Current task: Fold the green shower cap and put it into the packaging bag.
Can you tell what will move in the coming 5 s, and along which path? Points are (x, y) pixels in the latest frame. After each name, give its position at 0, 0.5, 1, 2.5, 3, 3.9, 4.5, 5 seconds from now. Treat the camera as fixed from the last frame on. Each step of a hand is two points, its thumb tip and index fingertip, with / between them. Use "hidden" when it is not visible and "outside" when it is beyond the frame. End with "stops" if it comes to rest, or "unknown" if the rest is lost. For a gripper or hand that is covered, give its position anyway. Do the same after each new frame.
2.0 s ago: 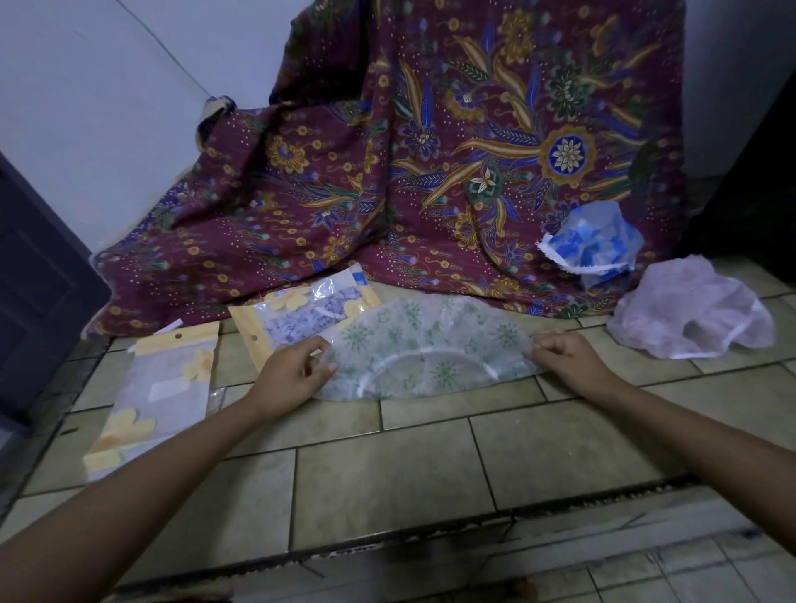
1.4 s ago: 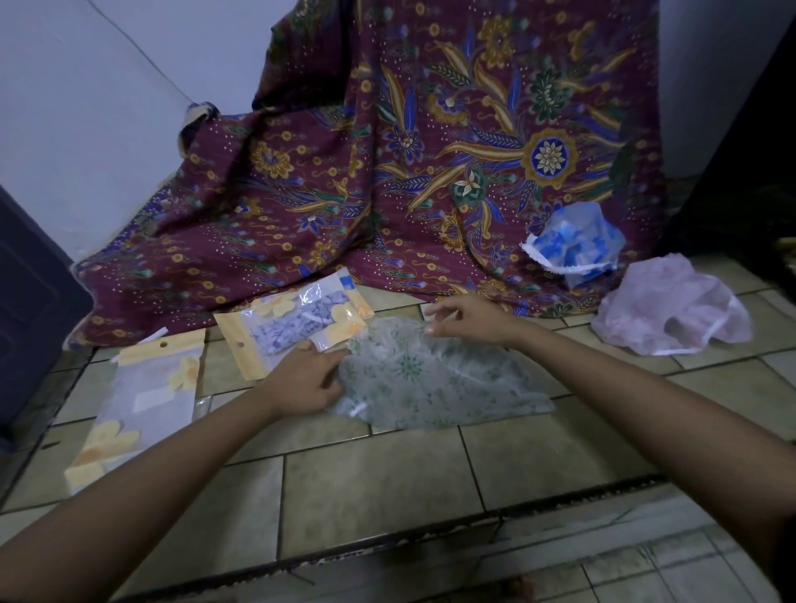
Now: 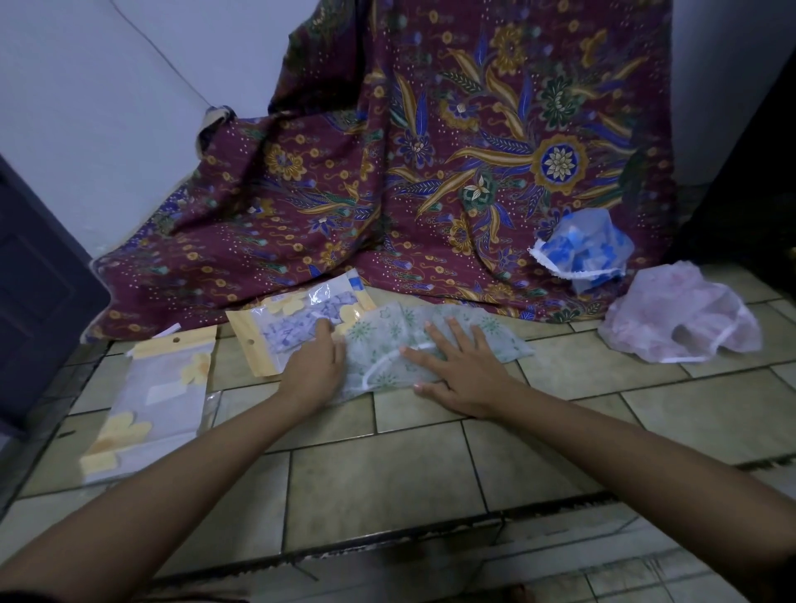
green patterned shower cap: (423, 344) (422, 338) (424, 344) (404, 368) (404, 363) stops
left hand: (339, 337)/(333, 334) (424, 361)/(412, 317) (377, 367)/(381, 328) (432, 444)/(412, 429) (421, 433)/(403, 426) (420, 404)/(407, 403) (395, 430)/(409, 409) (400, 427)/(409, 405)
right hand: (415, 384)/(400, 341) (428, 359)/(415, 323) (452, 356)/(458, 311) (443, 453)/(457, 427) (448, 419)/(458, 422) (456, 398)/(460, 409) (473, 416)/(456, 413) (456, 390)/(453, 388)

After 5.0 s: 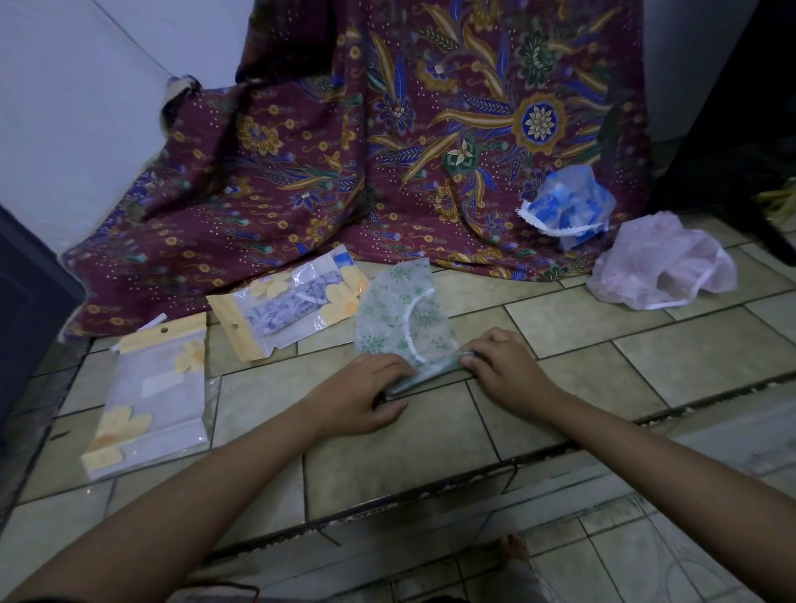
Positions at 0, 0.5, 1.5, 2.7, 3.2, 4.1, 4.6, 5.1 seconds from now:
green patterned shower cap: (405, 327) (410, 321) (408, 318) (417, 322) (418, 321) (422, 314) (422, 324) (423, 331)
left hand: (408, 391)/(414, 371) (390, 344)/(381, 368) (403, 383)/(416, 345) (389, 349)/(405, 334) (405, 354)/(399, 336) (406, 340)/(411, 330) (422, 337)/(409, 326) (402, 314)/(389, 317)
right hand: (459, 351)/(454, 351) (454, 332)/(448, 324) (444, 370)/(436, 350) (446, 332)/(454, 310) (438, 355)/(431, 337) (442, 329)/(437, 331) (435, 323)/(427, 306) (429, 313)/(434, 300)

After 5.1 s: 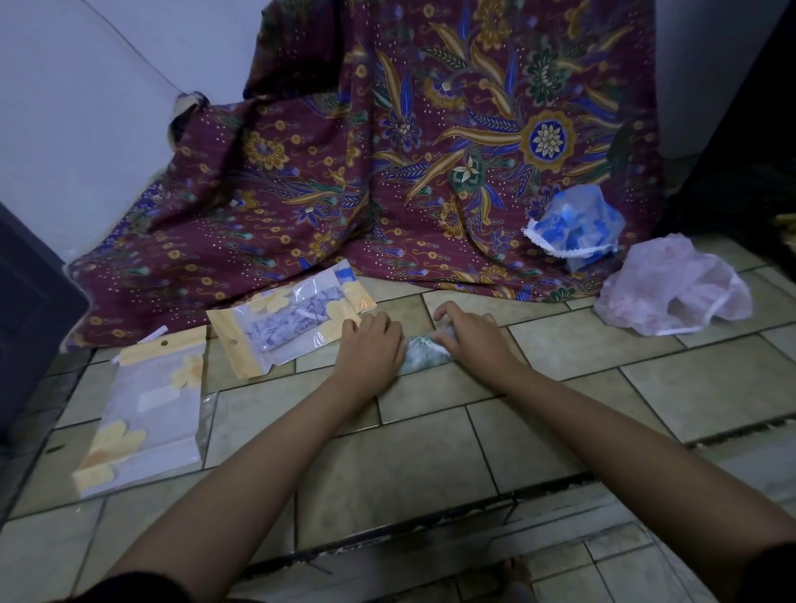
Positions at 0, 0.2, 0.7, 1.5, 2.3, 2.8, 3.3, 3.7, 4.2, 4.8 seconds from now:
green patterned shower cap: (424, 352) (429, 356) (430, 352) (357, 346) (235, 378) (263, 330) (314, 324) (384, 332) (444, 302) (454, 292)
packaging bag with yellow header and flowers: (146, 408) (146, 408) (146, 408) (146, 408) (149, 405) (165, 382) (179, 282) (275, 277) (344, 270) (335, 255)
left hand: (402, 334)/(389, 336) (410, 353)/(409, 352) (414, 365)/(411, 354) (319, 344)/(335, 334) (162, 388)/(90, 403) (152, 375)/(138, 381) (195, 323)/(165, 289) (290, 306)/(263, 278) (365, 296)/(326, 281) (377, 306)/(359, 282)
right hand: (430, 333)/(436, 320) (437, 344)/(448, 348) (449, 363)/(450, 357) (356, 360)/(362, 333) (249, 404)/(278, 376) (274, 345)/(286, 363) (328, 313)/(308, 338) (392, 320)/(368, 334) (409, 322)/(418, 322) (421, 311)/(430, 313)

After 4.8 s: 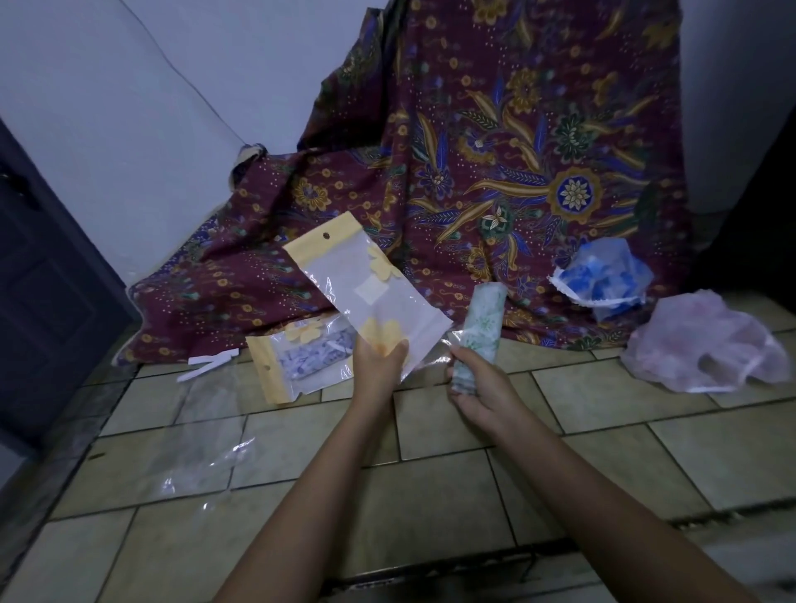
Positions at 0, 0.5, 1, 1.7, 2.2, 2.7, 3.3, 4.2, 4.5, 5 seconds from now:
green patterned shower cap: (479, 334) (476, 330) (469, 333) (464, 346) (437, 362) (440, 361) (446, 359) (439, 351) (429, 342) (415, 331)
packaging bag with yellow header and flowers: (368, 292) (364, 293) (379, 316) (355, 288) (345, 296) (373, 292) (381, 309) (376, 314) (366, 319) (377, 317)
left hand: (403, 342)/(388, 319) (403, 338)/(394, 325) (394, 331)/(401, 330) (405, 330)/(398, 316) (390, 314)/(392, 309) (406, 318)/(404, 307) (423, 335)/(423, 320) (427, 337)/(426, 331) (420, 335)/(419, 328) (432, 339)/(427, 331)
right hand: (445, 350)/(454, 353) (444, 340)/(447, 342) (437, 348)/(443, 349) (471, 335)/(444, 360) (452, 350)/(422, 387) (449, 347)/(424, 384) (452, 345)/(434, 386) (448, 355)/(440, 359) (451, 357)/(444, 350) (449, 355)/(441, 348)

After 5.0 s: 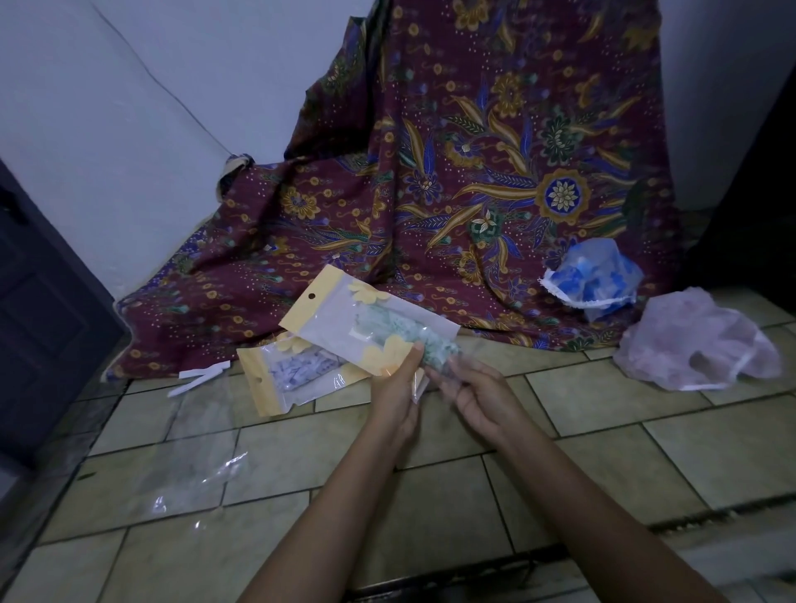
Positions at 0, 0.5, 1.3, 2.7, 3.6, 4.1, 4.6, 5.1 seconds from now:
green patterned shower cap: (407, 338) (402, 330) (398, 324) hidden hidden hidden hidden hidden
packaging bag with yellow header and flowers: (368, 326) (384, 326) (398, 331) (414, 332) (433, 398) (440, 435) (438, 436) (439, 428)
left hand: (424, 345)/(419, 337) (436, 350)/(433, 348) (437, 361)/(433, 351) (397, 301)/(389, 307) (430, 344)/(416, 322) (428, 380)/(424, 373) (422, 390)/(421, 374) (418, 389)/(427, 371)
right hand: (441, 361)/(433, 354) (436, 362)/(440, 365) (481, 341)/(464, 346) (452, 295)/(455, 295) (429, 325)/(445, 306) (428, 380)/(434, 364) (436, 383)/(433, 369) (448, 371)/(439, 367)

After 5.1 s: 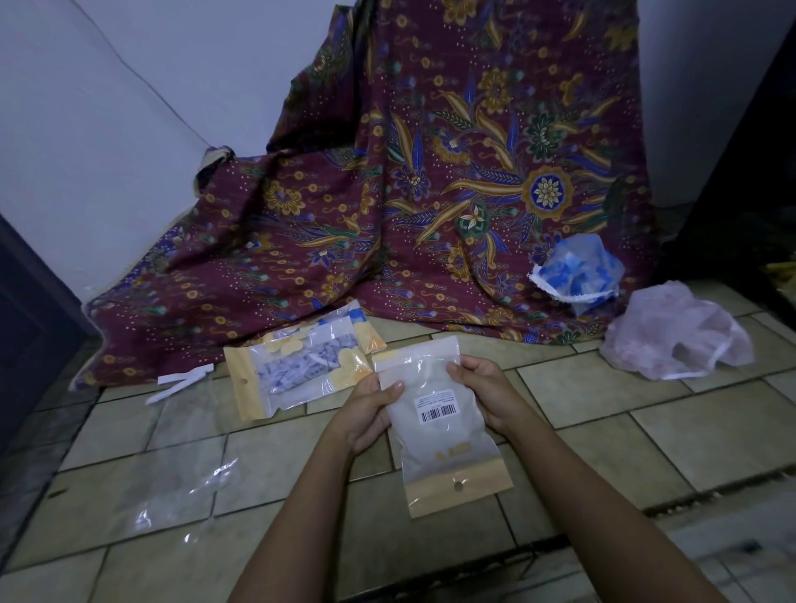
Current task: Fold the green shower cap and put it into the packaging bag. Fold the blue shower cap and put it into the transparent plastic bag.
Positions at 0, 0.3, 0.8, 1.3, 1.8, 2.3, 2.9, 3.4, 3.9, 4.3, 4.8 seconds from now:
green patterned shower cap: hidden hidden hidden hidden hidden (341, 344) (360, 365) (360, 365) (360, 365) hidden hidden
packaging bag with yellow header and flowers: (439, 425) (438, 421) (448, 420) (438, 396) (376, 319) (344, 346) (360, 373) stops
blue patterned shower cap: (578, 271) (578, 271) (578, 271) (578, 271) (578, 271) (578, 271) (500, 304) (453, 328) (452, 327) (461, 325) (469, 313)
left hand: (416, 387)/(421, 369) (412, 387)/(421, 368) (415, 389)/(424, 368) (417, 371)/(419, 359) (349, 340)/(362, 306) (379, 392)/(359, 352) (415, 338)/(405, 316) (433, 337)/(413, 332) (420, 361)/(431, 320) (405, 334)/(411, 310) (374, 301)/(413, 310)
right hand: (443, 367)/(433, 364) (445, 364)/(439, 363) (447, 359)/(438, 363) (468, 341)/(445, 340) (483, 339)/(459, 338) (533, 328)/(540, 303) (490, 346)/(494, 338) (476, 341)/(491, 343) (496, 318)/(482, 314) (546, 315)/(503, 304) (507, 295)/(526, 300)

